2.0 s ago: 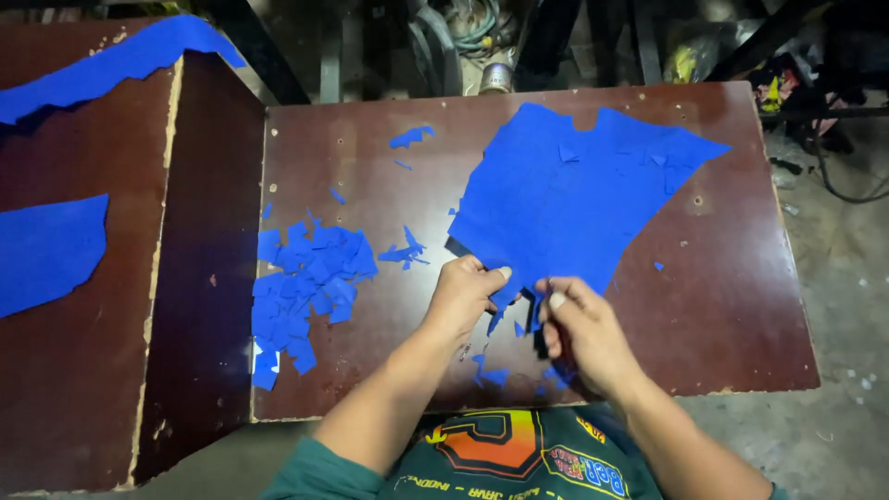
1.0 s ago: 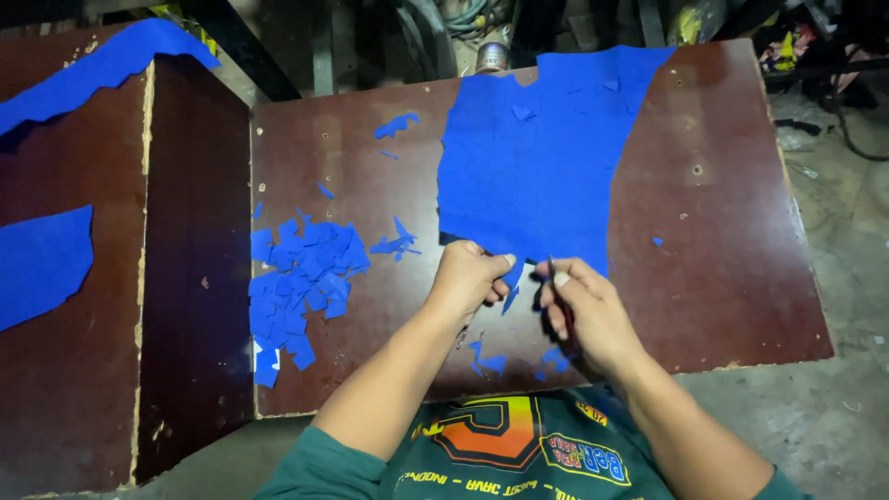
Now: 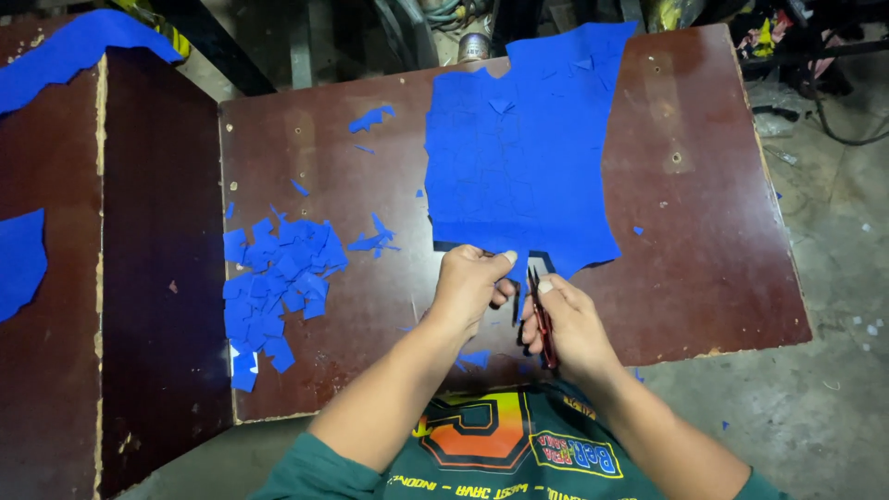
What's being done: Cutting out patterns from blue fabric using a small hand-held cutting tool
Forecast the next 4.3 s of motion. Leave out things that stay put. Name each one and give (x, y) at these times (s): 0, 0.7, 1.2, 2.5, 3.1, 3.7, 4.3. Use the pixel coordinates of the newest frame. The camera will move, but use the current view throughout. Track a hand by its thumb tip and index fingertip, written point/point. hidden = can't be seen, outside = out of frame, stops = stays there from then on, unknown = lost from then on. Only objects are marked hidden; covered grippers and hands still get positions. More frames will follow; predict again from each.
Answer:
red-handled thread snips: (542, 317) (545, 318) (544, 311) (541, 301) (537, 300) stops
left hand: (511, 256)/(510, 265) (521, 271)/(521, 282) (521, 272)/(521, 287) (520, 262)/(514, 285) (517, 262)/(508, 294) (510, 264)/(507, 294) (508, 271)/(507, 295)

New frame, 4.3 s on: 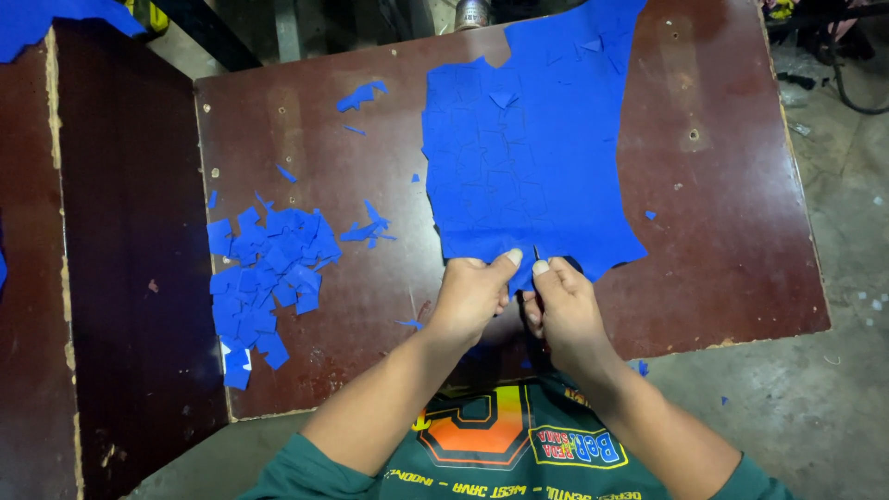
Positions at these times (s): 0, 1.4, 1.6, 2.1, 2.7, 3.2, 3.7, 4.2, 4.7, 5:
blue fabric sheet with traced patterns: (529, 144) (581, 195) (582, 201) (578, 208) (569, 200) (570, 202) (566, 197) (567, 197) (569, 196) (563, 210)
red-handled thread snips: (540, 283) (532, 291) (517, 284) (502, 289) (495, 280) (493, 279) (488, 274) (487, 273) (487, 275) (528, 226)
left hand: (511, 259)/(509, 284) (481, 243)/(483, 250) (473, 249)/(477, 253) (465, 242)/(467, 254) (459, 246)/(462, 257) (454, 245)/(458, 256) (454, 248)/(458, 262) (455, 251)/(454, 268) (456, 253)/(455, 267) (453, 258)/(457, 256)
right hand: (539, 265)/(528, 295) (529, 274)/(513, 273) (510, 268)/(492, 273) (489, 261)/(478, 286) (482, 260)/(472, 281) (484, 260)/(471, 276) (478, 255)/(465, 273) (478, 256)/(469, 277) (478, 256)/(472, 281) (523, 207)/(507, 214)

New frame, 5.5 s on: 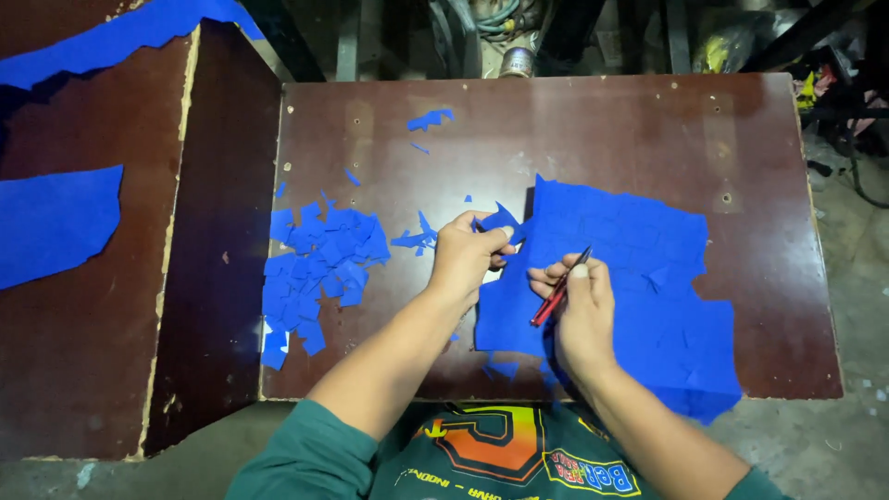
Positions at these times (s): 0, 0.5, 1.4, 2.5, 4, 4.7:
blue fabric sheet with traced patterns: (618, 292) (599, 291) (587, 290) (568, 303) (570, 313) (566, 318)
red-handled thread snips: (558, 290) (538, 280) (530, 239) (523, 273) (533, 269) (534, 278)
left hand: (507, 232)/(502, 224) (500, 235)/(497, 238) (490, 237)/(489, 231) (482, 234)/(485, 231) (511, 215)/(504, 206) (498, 231)/(497, 226)
right hand: (582, 266)/(566, 261) (531, 258)/(513, 262) (534, 214)/(517, 213) (514, 258)/(505, 273) (526, 247)/(511, 253) (524, 253)/(508, 257)

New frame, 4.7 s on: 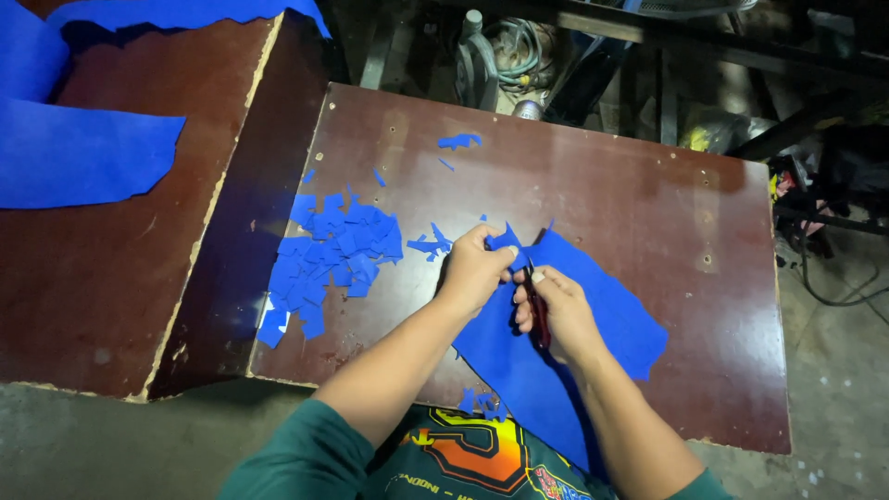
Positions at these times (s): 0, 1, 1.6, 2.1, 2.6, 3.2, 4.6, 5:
red-handled thread snips: (536, 300) (553, 260) (532, 289) (539, 293) (541, 296) (538, 291) (543, 306) (540, 294)
left hand: (512, 250)/(511, 246) (508, 257)/(499, 246) (502, 255)/(490, 245) (503, 253)/(496, 245) (504, 252)/(492, 246) (504, 253)/(499, 252) (508, 265)/(509, 262) (501, 270)/(507, 262)
right hand: (531, 275)/(515, 276) (558, 246)/(540, 244) (528, 275)/(518, 292) (534, 274)/(524, 291) (536, 279)/(523, 295) (533, 275)/(523, 290) stops

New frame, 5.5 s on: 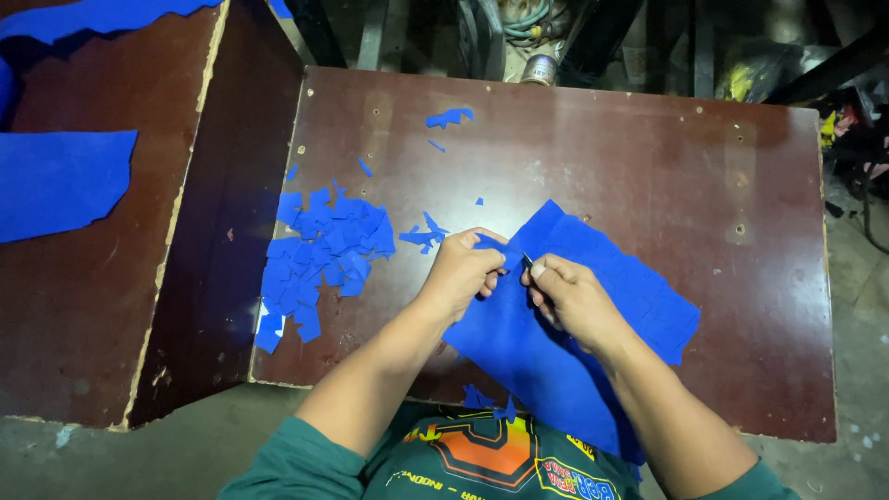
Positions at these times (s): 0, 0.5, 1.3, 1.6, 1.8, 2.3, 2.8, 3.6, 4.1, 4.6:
red-handled thread snips: (539, 285) (540, 280) (552, 275) stops
left hand: (499, 262)/(510, 248) (499, 271)/(515, 257) (534, 253)/(526, 251) (530, 246)/(527, 247) (532, 245)/(531, 244) (522, 245)/(517, 239) (531, 238)/(524, 239) (531, 238)/(529, 240) (535, 247)/(534, 247) (535, 248)/(534, 247)
right hand: (533, 267)/(527, 287) (535, 267)/(531, 288) (553, 258)/(541, 272) (556, 263)/(541, 273) (556, 263)/(541, 272) (557, 262)/(542, 268) (554, 266)/(536, 270) (552, 261)/(535, 270) (558, 260)/(541, 268) (560, 259)/(545, 270)

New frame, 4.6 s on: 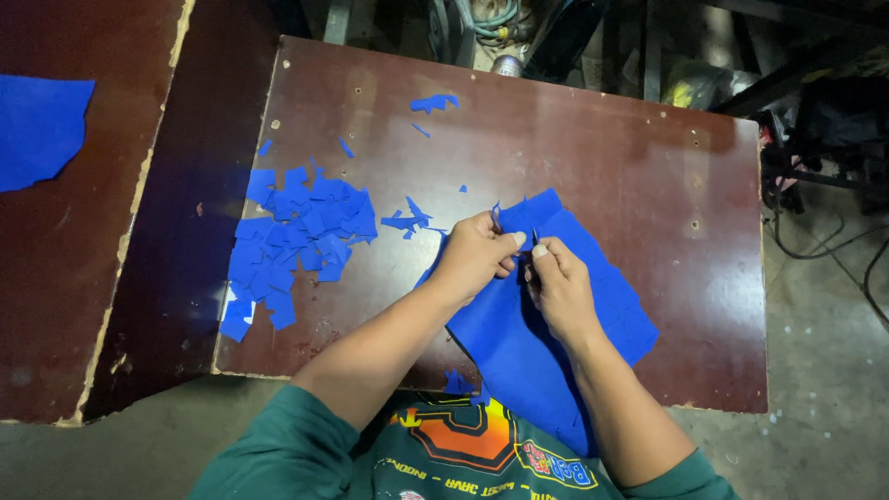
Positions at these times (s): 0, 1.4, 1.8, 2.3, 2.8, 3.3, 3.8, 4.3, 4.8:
red-handled thread snips: (536, 264) (526, 270) (530, 279) (532, 280) stops
right hand: (540, 248)/(526, 259) (535, 256)/(516, 247) (532, 265)/(514, 263) (532, 265)/(517, 268) (533, 264)/(518, 268) stops

